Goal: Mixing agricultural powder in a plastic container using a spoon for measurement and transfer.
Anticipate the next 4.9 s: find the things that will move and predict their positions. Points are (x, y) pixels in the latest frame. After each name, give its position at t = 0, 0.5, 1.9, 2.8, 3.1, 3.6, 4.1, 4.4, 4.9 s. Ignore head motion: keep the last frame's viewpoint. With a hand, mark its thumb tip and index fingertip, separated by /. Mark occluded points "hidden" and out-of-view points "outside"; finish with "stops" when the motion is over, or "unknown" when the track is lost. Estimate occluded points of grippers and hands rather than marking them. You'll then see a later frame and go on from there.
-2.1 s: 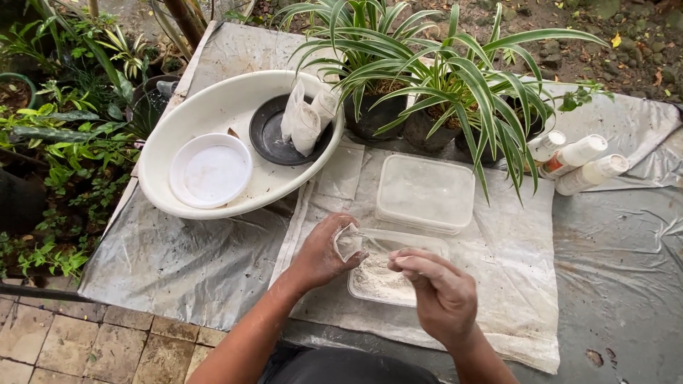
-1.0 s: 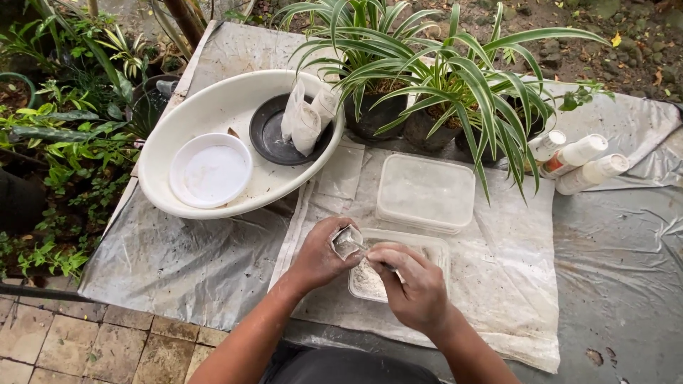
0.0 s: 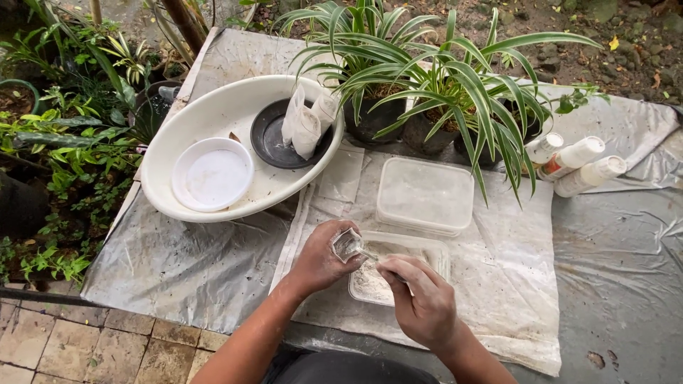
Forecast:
metal spoon: (371, 256) (372, 259) (413, 257) (393, 257) (379, 260) (387, 256) (414, 258) (416, 257) (394, 256)
right hand: (385, 274)/(381, 264) (384, 273)/(383, 262) (432, 256)/(426, 248) (418, 266)/(405, 260) (398, 276)/(389, 270) (412, 284)/(406, 271) (432, 263)/(424, 256) (437, 258)/(431, 250) (417, 267)/(409, 260)

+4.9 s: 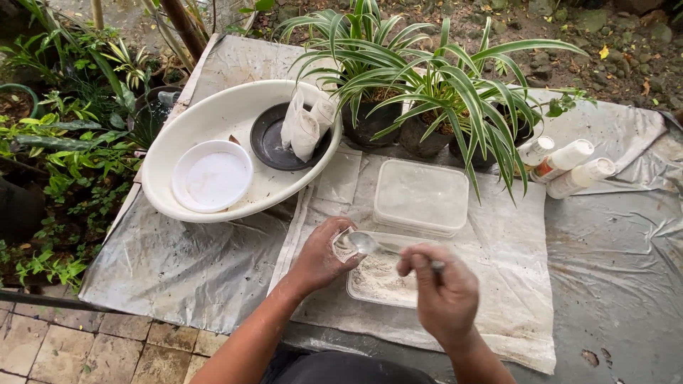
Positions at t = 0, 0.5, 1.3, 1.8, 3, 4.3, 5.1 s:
metal spoon: (393, 253) (421, 257) (414, 253) (408, 252) (366, 252) stops
right hand: (414, 263)/(406, 256) (443, 264)/(437, 255) (447, 256)/(440, 249) (434, 273)/(425, 263) (380, 265)/(371, 255) (382, 260)/(375, 252) (377, 266)/(371, 259)

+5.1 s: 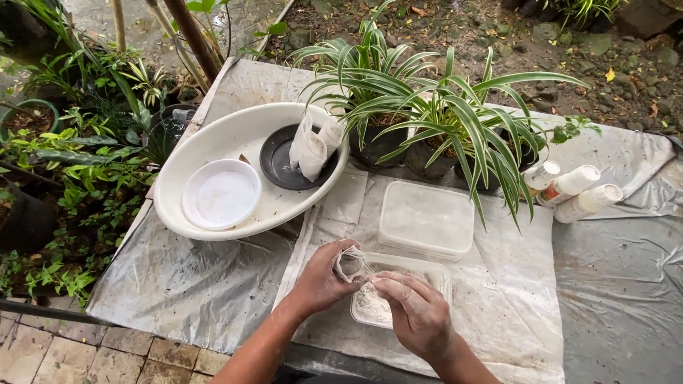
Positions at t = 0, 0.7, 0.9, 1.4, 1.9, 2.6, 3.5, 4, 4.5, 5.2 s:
metal spoon: (369, 274) (417, 287) (419, 284) (414, 286) (412, 289) (417, 283) (429, 286) (418, 285) (436, 279) (419, 294)
left hand: (366, 283)/(359, 245) (364, 281)/(359, 253) (366, 282)/(357, 251) (365, 280)/(360, 256) (365, 280)/(359, 251) (363, 285)/(361, 254) (363, 283)/(356, 257) (363, 284)/(358, 261) (363, 285)/(360, 256) (367, 282)/(357, 254)
right hand: (381, 289)/(374, 282) (438, 303)/(433, 293) (433, 299)/(426, 289) (426, 301)/(420, 293) (427, 302)/(418, 293) (433, 295)/(422, 287) (448, 283)/(437, 282) (436, 278)/(429, 274) (473, 275)/(467, 269) (447, 303)/(441, 298)

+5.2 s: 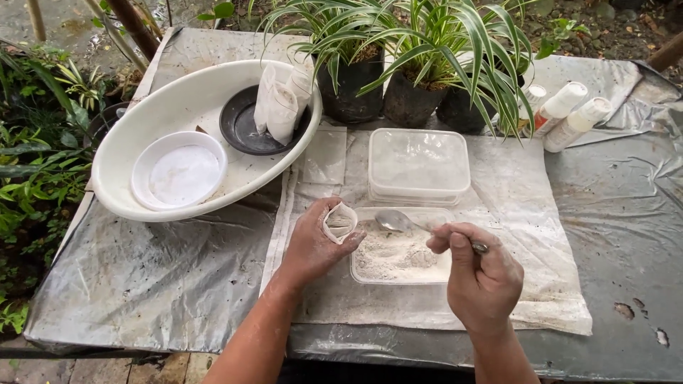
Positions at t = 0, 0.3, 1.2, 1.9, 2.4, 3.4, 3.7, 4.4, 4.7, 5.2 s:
metal spoon: (425, 230) (421, 232) (374, 221) (403, 218) (429, 207) (410, 224) (417, 224) (369, 221) (367, 229) (426, 229)
right hand: (458, 233)/(450, 229) (441, 231)/(434, 225) (394, 229)/(387, 220) (420, 205)/(412, 210) (468, 189)/(462, 188) (432, 219)/(425, 214) (438, 213)/(434, 209) (397, 233)/(394, 228) (392, 238)/(386, 236) (446, 229)/(446, 221)

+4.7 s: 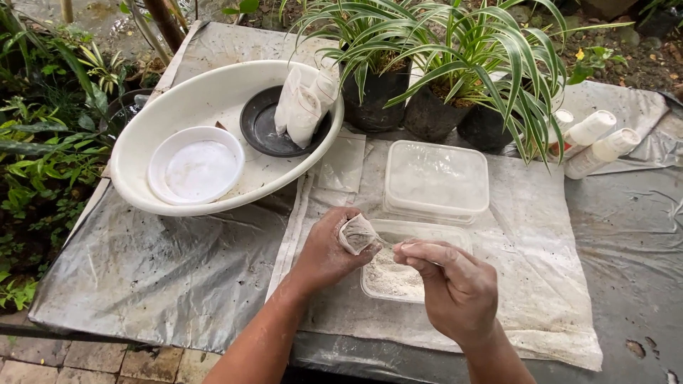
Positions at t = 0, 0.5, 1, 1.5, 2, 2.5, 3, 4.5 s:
metal spoon: (386, 244) (444, 248) (427, 245) (428, 237) (416, 241) (425, 249) (447, 240) (454, 248)
right hand: (412, 256)/(406, 253) (465, 250)/(466, 242) (451, 239)/(445, 235) (458, 241)/(456, 232) (450, 266)/(448, 256) (446, 244)/(437, 243) (491, 230)/(485, 231) (491, 240)/(487, 237)

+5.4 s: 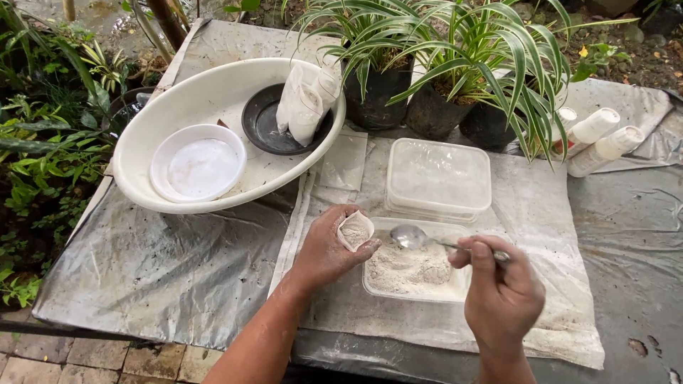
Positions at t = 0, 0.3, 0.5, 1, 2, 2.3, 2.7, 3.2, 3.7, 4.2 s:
metal spoon: (446, 244) (431, 249) (439, 247) (393, 235) (440, 237) (394, 235) (433, 244) (442, 243) (398, 232) (447, 245)
right hand: (478, 245)/(476, 239) (452, 241)/(448, 238) (465, 237)/(464, 233) (417, 248)/(414, 241) (481, 233)/(476, 229) (424, 249)/(419, 244) (458, 247)/(453, 239) (473, 232)/(470, 228) (425, 245)/(422, 238) (490, 253)/(487, 248)

